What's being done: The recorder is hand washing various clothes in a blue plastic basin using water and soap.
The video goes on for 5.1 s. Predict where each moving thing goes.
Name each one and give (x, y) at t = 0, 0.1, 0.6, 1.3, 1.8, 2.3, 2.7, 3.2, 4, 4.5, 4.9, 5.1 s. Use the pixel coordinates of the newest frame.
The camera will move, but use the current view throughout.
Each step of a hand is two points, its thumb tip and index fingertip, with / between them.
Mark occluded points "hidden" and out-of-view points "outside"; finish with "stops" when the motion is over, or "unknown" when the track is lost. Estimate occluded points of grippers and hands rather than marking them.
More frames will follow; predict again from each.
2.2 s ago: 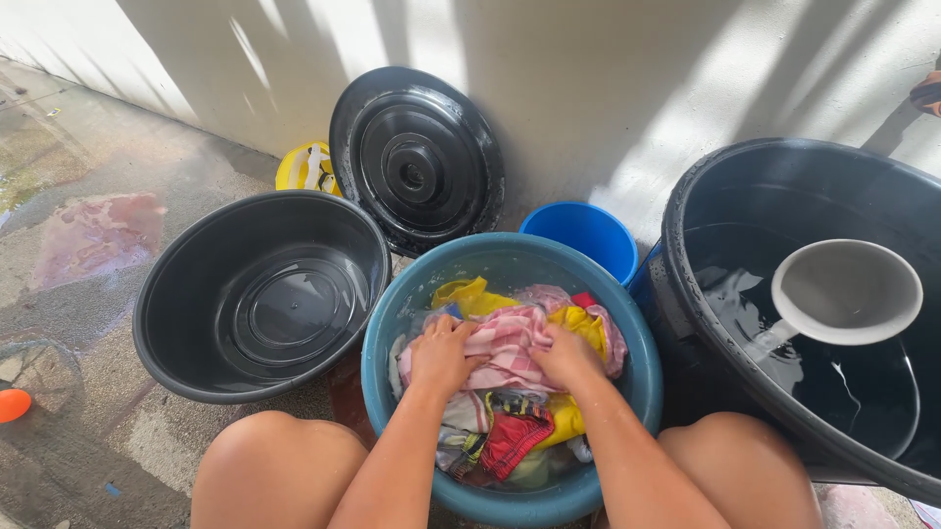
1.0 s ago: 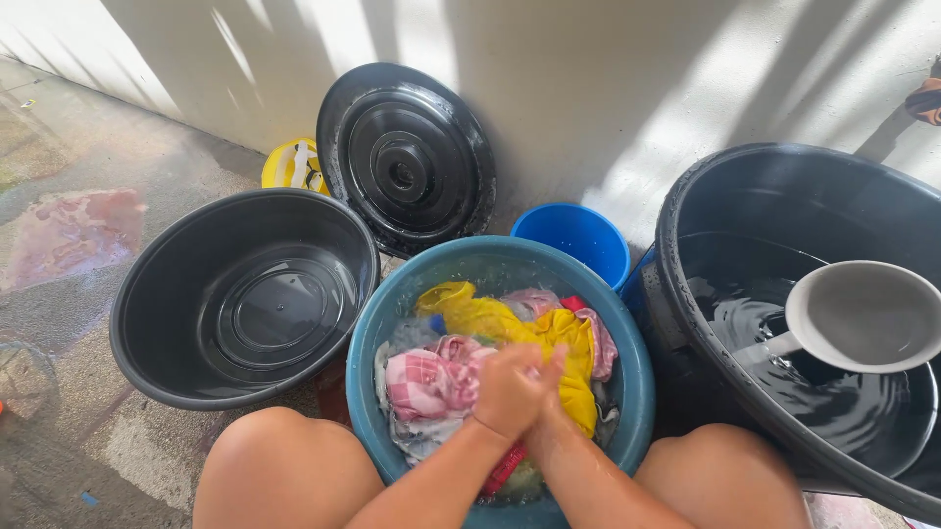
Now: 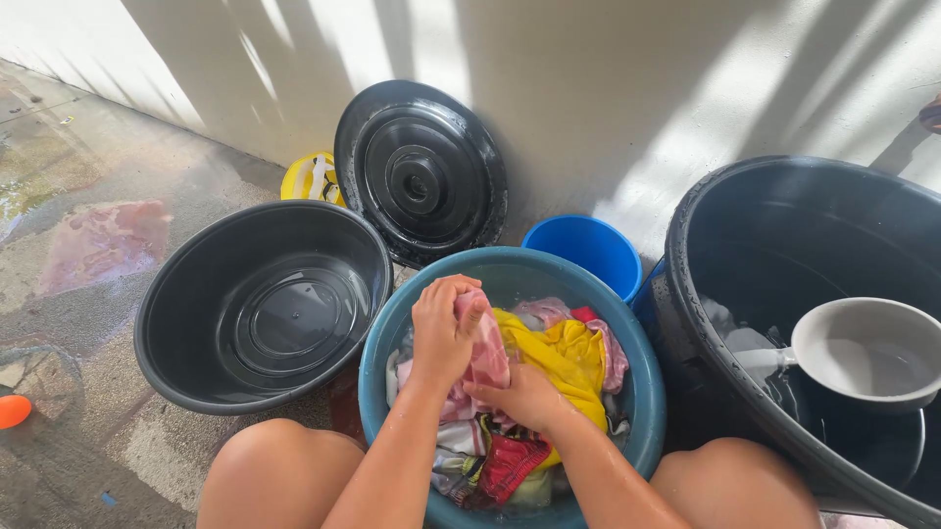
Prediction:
pink checkered cloth: (482, 350) (493, 350) (489, 361) (515, 374) (516, 351) (506, 369) (483, 354) (531, 338) (499, 347) (479, 380) (489, 375) (501, 378)
left hand: (493, 303)/(467, 306) (490, 310)/(477, 293) (590, 403)/(541, 388) (510, 335)/(489, 354) (505, 394)/(495, 353) (472, 385)/(444, 352) (488, 325)/(480, 324) (491, 365)/(482, 342) (458, 344)/(448, 347) (570, 359)/(542, 364) (594, 389)/(559, 399) (493, 318)/(468, 316)
right hand: (471, 386)/(482, 396) (487, 357)/(476, 364) (557, 331)/(539, 330) (519, 345)/(503, 345) (523, 395)/(532, 358) (539, 345)/(551, 321) (477, 397)/(496, 340) (586, 300)/(578, 292) (507, 371)/(518, 327) (580, 362)/(539, 356) (570, 356)/(546, 329) (527, 335)/(516, 337)

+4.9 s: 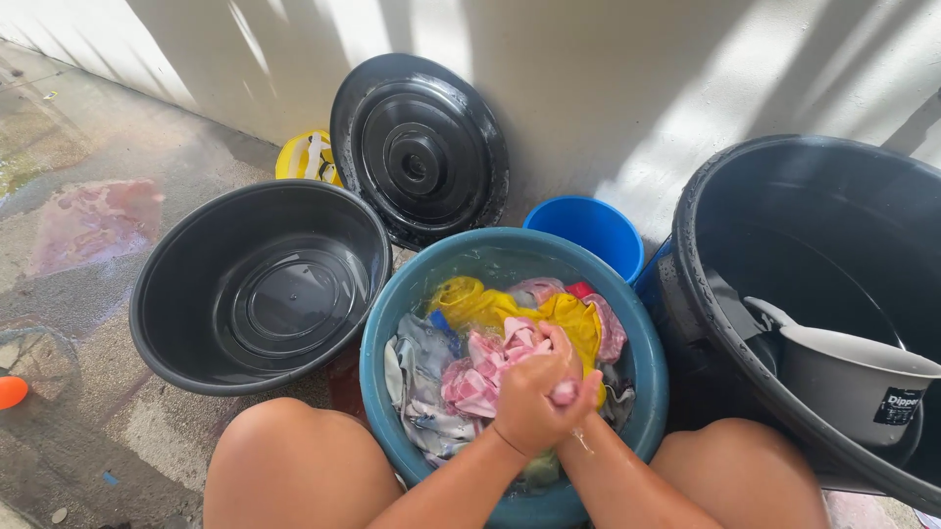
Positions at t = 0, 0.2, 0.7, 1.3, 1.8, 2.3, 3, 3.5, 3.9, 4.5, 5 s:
pink checkered cloth: (488, 367) (500, 370) (481, 342) (484, 340) (501, 350) (510, 371) (503, 360) (496, 330) (515, 330) (546, 308) (528, 325)
left hand: (595, 382)/(559, 392) (492, 310)/(467, 308) (430, 259)/(435, 265) (498, 400)/(483, 342) (499, 362)/(471, 327) (588, 427)/(570, 420) (483, 298)/(466, 294) (494, 397)/(485, 340) (516, 371)/(471, 305) (526, 303)/(528, 281) (495, 302)/(526, 297)
right hand: (570, 348)/(546, 320) (526, 327)/(515, 328) (499, 371)/(500, 335) (509, 390)/(512, 360) (518, 321)/(523, 325) (533, 360)/(520, 343) (542, 300)/(530, 298) (517, 376)/(504, 342) (540, 314)/(527, 300) (593, 292)/(549, 272) (555, 301)/(547, 287)

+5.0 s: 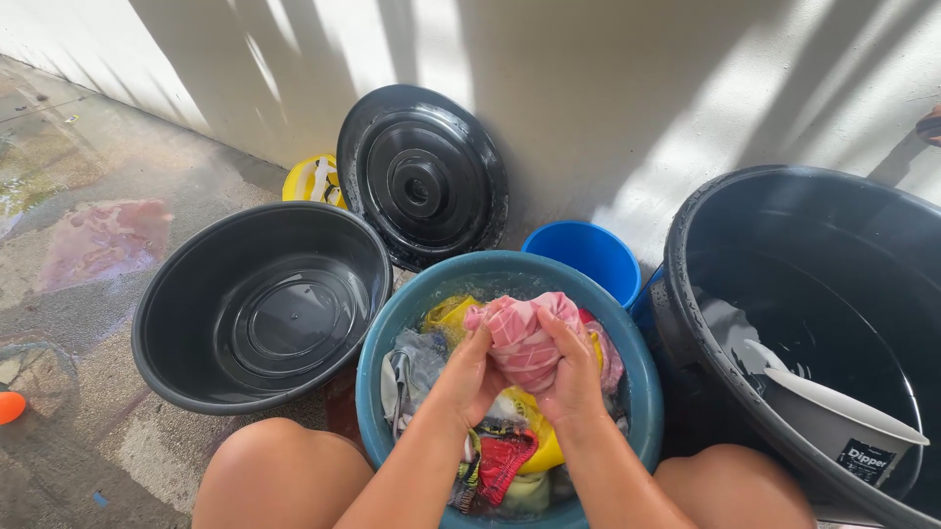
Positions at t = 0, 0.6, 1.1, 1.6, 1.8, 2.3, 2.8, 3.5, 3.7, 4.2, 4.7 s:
pink checkered cloth: (525, 338) (537, 337) (520, 358) (523, 393) (512, 416) (447, 364) (421, 390) (355, 372) (320, 451) stops
yellow printed shirt: (537, 426) (537, 426) (537, 426) (537, 426) (537, 426) (537, 426) (537, 426) (537, 426) (537, 426) (526, 377) (552, 379)
black plastic basin: (262, 309) (262, 309) (262, 309) (262, 309) (262, 309) (264, 316) (260, 343) (317, 397) (340, 391) (251, 436) (251, 436)
left hand: (493, 315)/(524, 311) (480, 310)/(486, 307) (509, 319)/(500, 326) (559, 431)/(557, 417) (544, 452)/(533, 438) (351, 393)/(333, 362) (364, 424)/(348, 421) (442, 445)/(427, 444) (454, 446)/(439, 444) (418, 327)/(414, 316) (510, 359)/(498, 338)
right hand: (551, 315)/(543, 301) (559, 318)/(570, 306) (546, 324)/(541, 312) (511, 371)/(492, 371) (496, 392)/(483, 395) (499, 339)/(470, 334) (462, 357)/(431, 360) (399, 348)/(397, 322) (450, 362)/(463, 308) (536, 401)/(562, 376) (651, 300)/(615, 298)

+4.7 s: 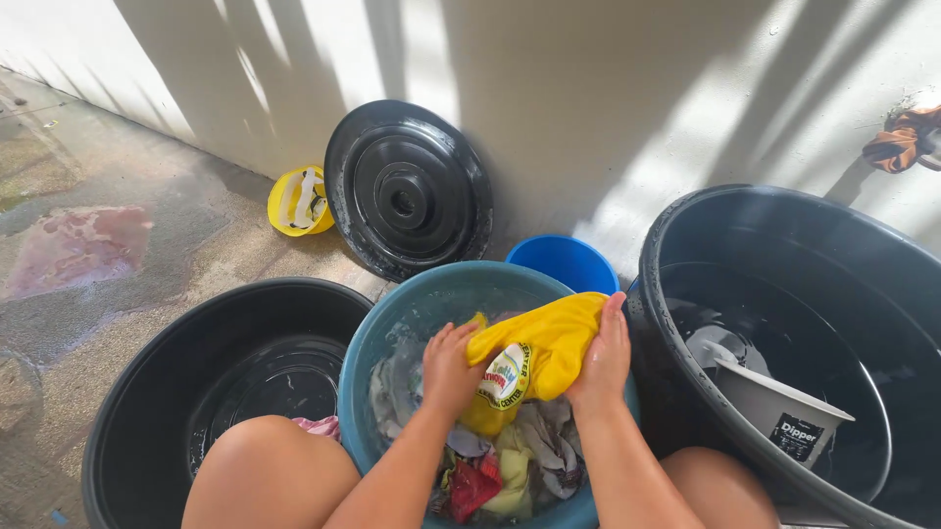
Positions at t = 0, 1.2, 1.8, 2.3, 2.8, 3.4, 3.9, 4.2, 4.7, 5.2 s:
yellow printed shirt: (529, 357) (487, 374) (506, 358) (497, 361) (438, 359) (467, 374) (490, 385) (506, 362) (482, 358) (493, 357)
left hand: (494, 354)/(483, 334) (417, 321)/(380, 307) (473, 399)/(455, 365) (472, 350)/(464, 347) (385, 280)/(387, 290) (454, 294)/(471, 309) (478, 364)/(458, 325) (481, 326)/(478, 335) (454, 292)/(445, 293) (468, 315)/(461, 305)
right hand: (622, 299)/(590, 297) (533, 323)/(579, 314) (479, 453)/(483, 392) (485, 389)/(495, 377) (492, 393)/(495, 375) (489, 377)/(490, 373) (531, 327)/(523, 324) (546, 310)/(566, 289) (502, 376)/(527, 314) (511, 356)/(560, 299)

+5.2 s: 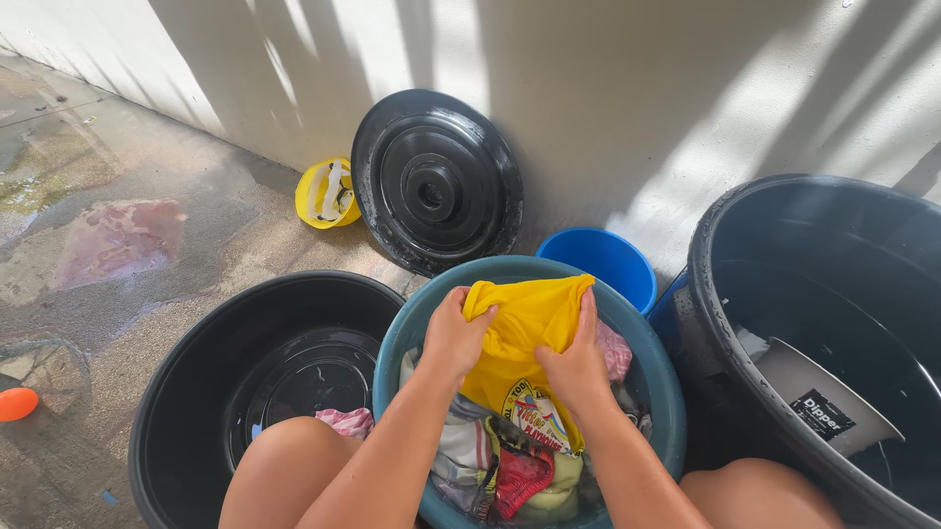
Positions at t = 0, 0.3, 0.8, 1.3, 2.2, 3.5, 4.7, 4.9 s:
yellow printed shirt: (522, 350) (516, 344) (505, 354) (506, 360) (493, 355) (487, 351) (499, 387) (501, 388)
left hand: (496, 306)/(487, 295) (490, 283)/(484, 274) (479, 287)/(480, 283) (512, 319)/(496, 288) (500, 351)/(503, 301) (459, 320)/(443, 282) (514, 364)/(476, 361) (511, 355)/(500, 352)
right hand: (541, 348)/(593, 289) (543, 347)/(560, 305) (515, 354)/(538, 309) (515, 338)/(506, 335) (536, 359)/(547, 350) (523, 354)/(537, 329) (542, 383)/(545, 376) (540, 390)/(544, 377)

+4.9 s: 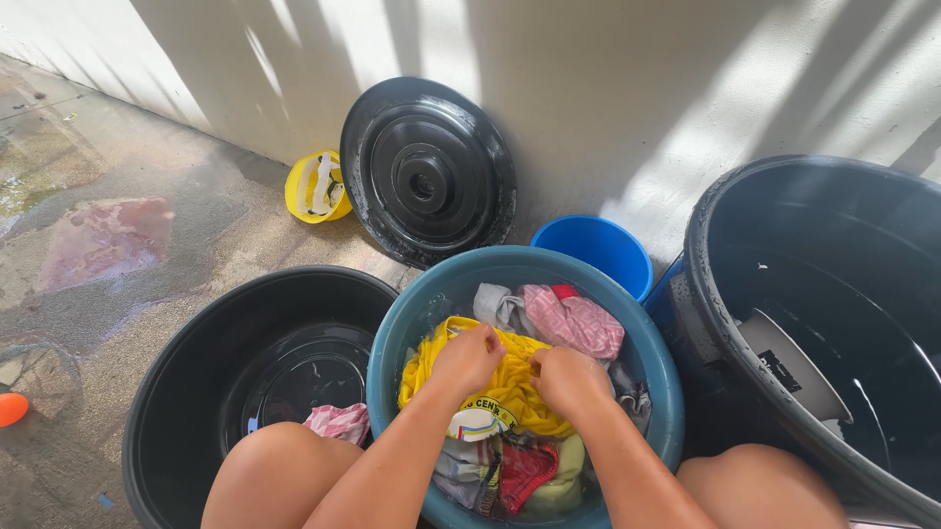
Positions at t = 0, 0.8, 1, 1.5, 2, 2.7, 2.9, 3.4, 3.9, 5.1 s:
yellow printed shirt: (493, 382) (491, 379) (490, 378) (489, 384) (509, 365) (498, 371) (494, 373) (496, 380) (445, 363) (491, 374)
left hand: (502, 349)/(491, 346) (489, 327)/(489, 326) (479, 319)/(482, 322) (520, 325)/(507, 318) (492, 312)/(505, 301) (492, 301)/(505, 295) (493, 305)/(498, 294) (498, 351)/(476, 330) (496, 379)/(514, 361) (496, 300)/(470, 319)
right hand: (532, 383)/(536, 370) (531, 369)/(541, 340) (528, 388)/(532, 383) (515, 353)/(527, 341) (563, 308)/(558, 318) (525, 314)/(509, 332) (510, 336)/(500, 349) (529, 370)/(535, 353) (528, 387)/(513, 365) (516, 347)/(507, 351)

